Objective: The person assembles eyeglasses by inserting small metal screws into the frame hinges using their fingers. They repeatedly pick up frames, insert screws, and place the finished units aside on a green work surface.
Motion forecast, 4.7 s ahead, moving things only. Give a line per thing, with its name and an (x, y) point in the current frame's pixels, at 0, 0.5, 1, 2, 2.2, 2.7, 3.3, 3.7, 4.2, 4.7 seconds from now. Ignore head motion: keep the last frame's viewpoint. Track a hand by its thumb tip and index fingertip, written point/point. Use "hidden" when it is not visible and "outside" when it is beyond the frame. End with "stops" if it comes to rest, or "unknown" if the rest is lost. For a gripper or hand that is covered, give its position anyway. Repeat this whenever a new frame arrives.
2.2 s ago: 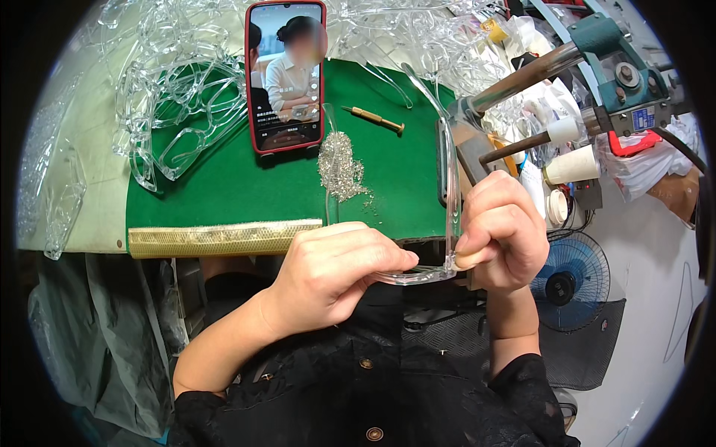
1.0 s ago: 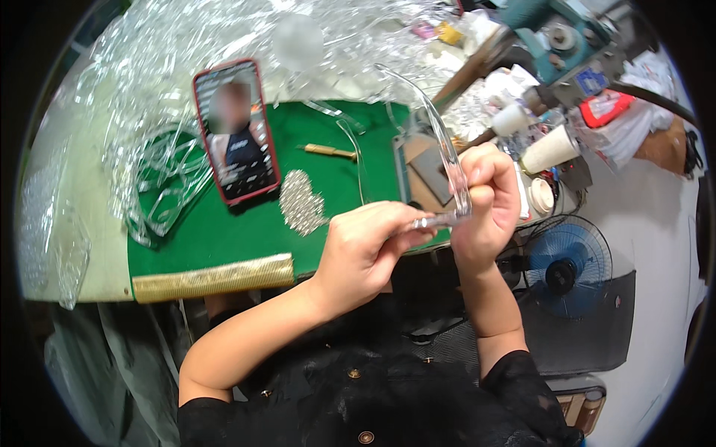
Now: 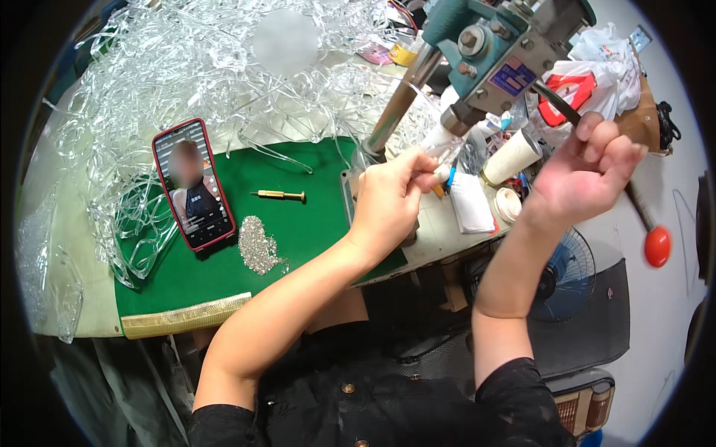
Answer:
clear plastic eyeglass frame: (431, 162) (240, 325) (151, 371) (323, 314) (325, 312) (327, 308) (330, 309) (331, 312) (273, 274) (283, 278)
press lever with red ball knob: (610, 162) (615, 84) stops
left hand: (426, 176)/(428, 166) (196, 328)/(207, 284) (107, 355)/(143, 372) (316, 312)/(320, 299) (316, 311)/(320, 299) (314, 310)/(320, 298) (318, 314)/(322, 303) (317, 315)/(322, 299) (269, 290)/(271, 274) (273, 293)/(274, 278)
right hand: (640, 152)/(608, 166) (324, 275)/(312, 267) (307, 276)/(312, 271) (325, 305)/(336, 285) (324, 306)/(336, 282) (326, 303)/(338, 279) (328, 306)/(340, 279) (333, 308)/(348, 277) (320, 257)/(320, 252) (305, 274)/(310, 267)

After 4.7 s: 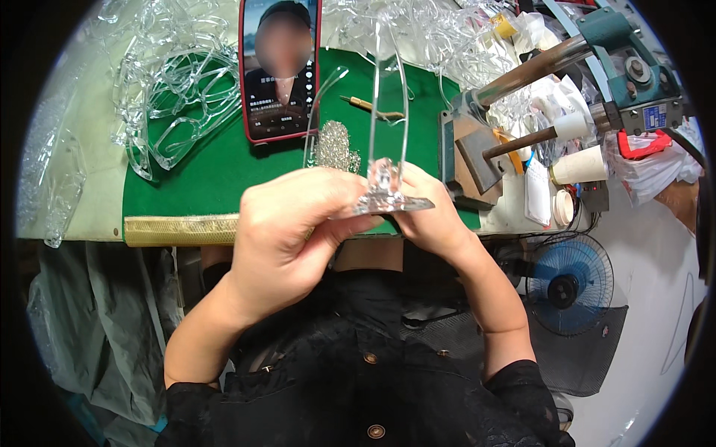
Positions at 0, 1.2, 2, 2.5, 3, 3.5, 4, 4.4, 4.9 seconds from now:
clear plastic eyeglass frame: (383, 201) (431, 255) (570, 170) (577, 145) (571, 139) (46, 304) (55, 199) (47, 165) (47, 165)
left hand: (360, 218)/(375, 198) (396, 254)/(417, 241) (499, 180)/(497, 170) (535, 159)/(522, 155) (533, 157)/(520, 152) (47, 304)/(53, 288) (65, 203)/(74, 210) (132, 132)/(124, 142) (73, 148)/(72, 151)
right hand: (375, 203)/(385, 197) (452, 246)/(468, 223) (554, 169)/(549, 159) (652, 164)/(652, 144) unknown

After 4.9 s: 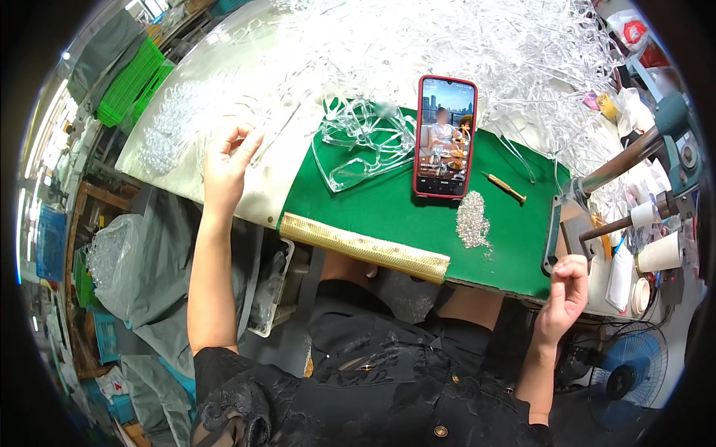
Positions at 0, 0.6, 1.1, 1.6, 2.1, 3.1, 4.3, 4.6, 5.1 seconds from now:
clear plastic eyeglass frame: (260, 125) (357, 240) (381, 316) (391, 312) (420, 308) (421, 303) (513, 311) stops
left hand: (260, 137)/(257, 140) (322, 248)/(297, 254) (292, 360)/(268, 217) (406, 314)/(420, 292) (437, 296)/(446, 278) (432, 288)/(438, 272) (480, 304)/(510, 298) stops
right hand: (555, 274)/(558, 275) (399, 272)/(399, 213) (426, 302)/(426, 296) (510, 266)/(510, 261) (495, 265)/(506, 263) (496, 287)/(500, 268) (532, 301)/(551, 291) stops

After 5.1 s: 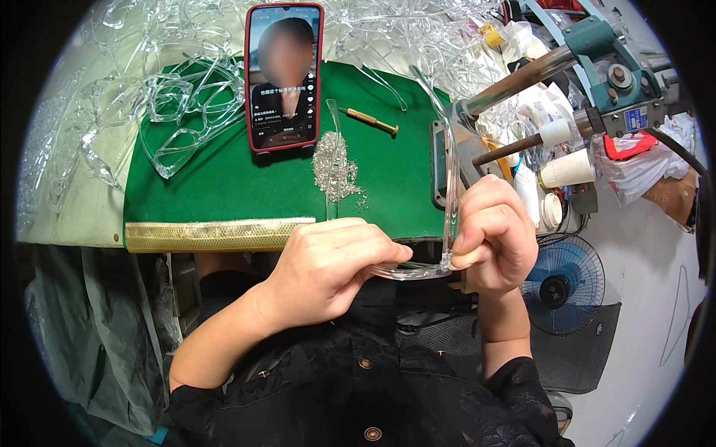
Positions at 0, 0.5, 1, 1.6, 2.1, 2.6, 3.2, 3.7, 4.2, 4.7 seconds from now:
clear plastic eyeglass frame: (412, 270) (415, 271) (420, 270) (423, 267) (525, 166) (543, 152) (378, 199) (171, 316) (161, 275) (180, 276)
press lever with red ball knob: (679, 149) (679, 149) (679, 149) (679, 149) (679, 149) (679, 200) (675, 147) stops
left hand: (366, 267)/(400, 253) (370, 272)/(399, 257) (378, 273)/(406, 261) (377, 262)/(411, 251) (513, 169)/(520, 164) (526, 160)/(527, 156) (344, 224)/(417, 165) (106, 272)/(158, 296) (210, 294)/(199, 252) (228, 280)/(232, 235)
right hand: (436, 263)/(454, 237) (435, 261)/(455, 235) (452, 266)/(459, 239) (457, 254)/(470, 230) (577, 185)/(570, 178) (685, 225)/(671, 213) (430, 209)/(427, 189) (375, 214)/(377, 205) (374, 211)/(373, 203) (371, 212)/(378, 198)

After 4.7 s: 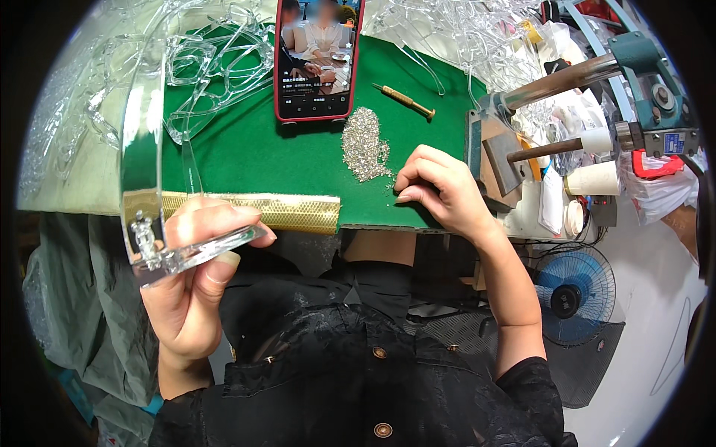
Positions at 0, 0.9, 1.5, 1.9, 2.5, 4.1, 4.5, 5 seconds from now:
clear plastic eyeglass frame: (185, 255) (207, 255) (415, 245) (454, 254) (455, 255) (583, 183) (592, 170) (584, 156)
left hand: (241, 263)/(249, 210) (253, 241)/(261, 205) (371, 236)/(402, 222) (408, 247)/(432, 235) (412, 253)/(432, 240) (540, 190)/(532, 178) (560, 177)/(548, 167) (564, 175)/(553, 166)
right hand: (399, 197)/(408, 184) (398, 192)/(407, 183) (476, 201)/(488, 195) (468, 238)/(492, 218) (468, 237)/(490, 215) (585, 172)/(579, 166) (595, 155)/(597, 153) (679, 261)/(673, 244)

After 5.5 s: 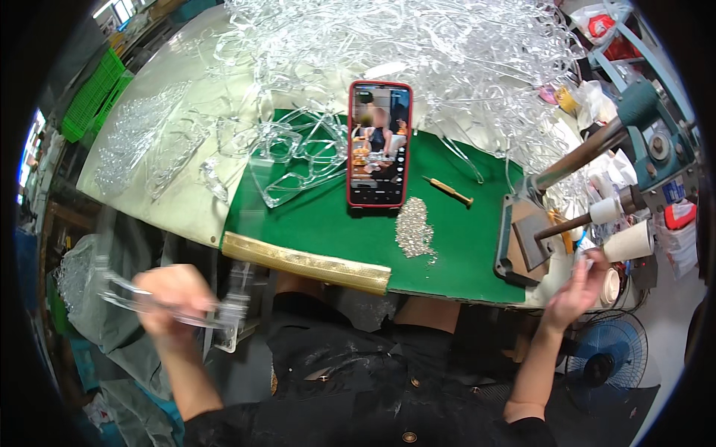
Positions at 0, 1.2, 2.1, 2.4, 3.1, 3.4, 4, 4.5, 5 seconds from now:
clear plastic eyeglass frame: (173, 307) (161, 197) (174, 153) (174, 153) (174, 153) hidden hidden hidden hidden
clear plastic eyeglass frame: (218, 179) (218, 179) (172, 220) (164, 269) (306, 347) (333, 333) (357, 284) (362, 292) (367, 297)
left hand: (181, 310)/(189, 299) (156, 196)/(161, 199) (154, 209)/(145, 193) (147, 247)/(157, 230) (291, 409)/(297, 321) (353, 382)/(358, 291) (365, 301)/(369, 289) (354, 297)/(369, 275) (357, 299)/(377, 280)
right hand: (589, 262)/(599, 253) (507, 256)/(511, 257) (478, 277)/(480, 272) (427, 293)/(424, 287) (413, 297)/(415, 266) (452, 270)/(450, 259) (459, 271)/(458, 266) (452, 272)/(452, 269) (446, 274)/(455, 270)

